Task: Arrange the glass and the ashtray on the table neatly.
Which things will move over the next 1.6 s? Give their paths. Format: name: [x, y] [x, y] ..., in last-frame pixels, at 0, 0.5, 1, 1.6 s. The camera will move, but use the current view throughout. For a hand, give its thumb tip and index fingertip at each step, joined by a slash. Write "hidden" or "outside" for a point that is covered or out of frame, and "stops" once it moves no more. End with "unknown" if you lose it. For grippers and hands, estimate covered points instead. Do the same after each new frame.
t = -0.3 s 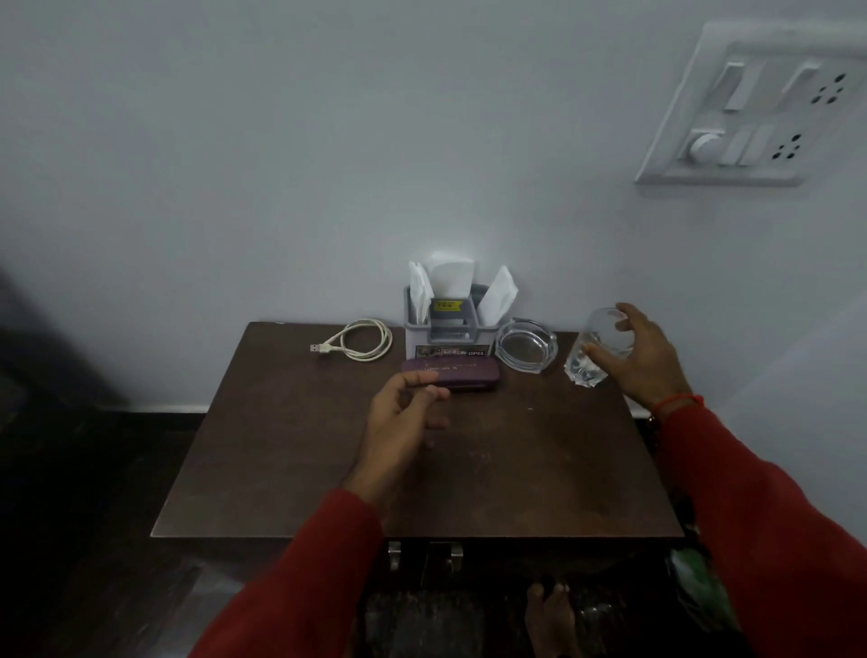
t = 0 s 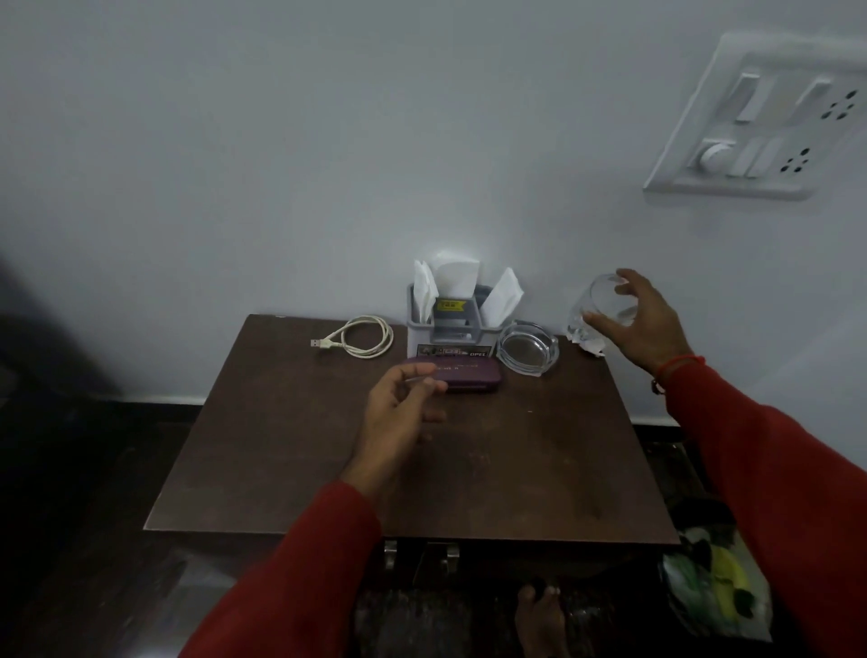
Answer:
clear drinking glass: [600, 313] [537, 323] stops
left hand: [433, 379]/[435, 364] [430, 377]/[431, 362] [430, 376]/[433, 362] [458, 391]/[464, 381]
right hand: [585, 319]/[616, 277] [527, 320]/[554, 281] [550, 294]/[561, 281] [598, 376]/[594, 374]

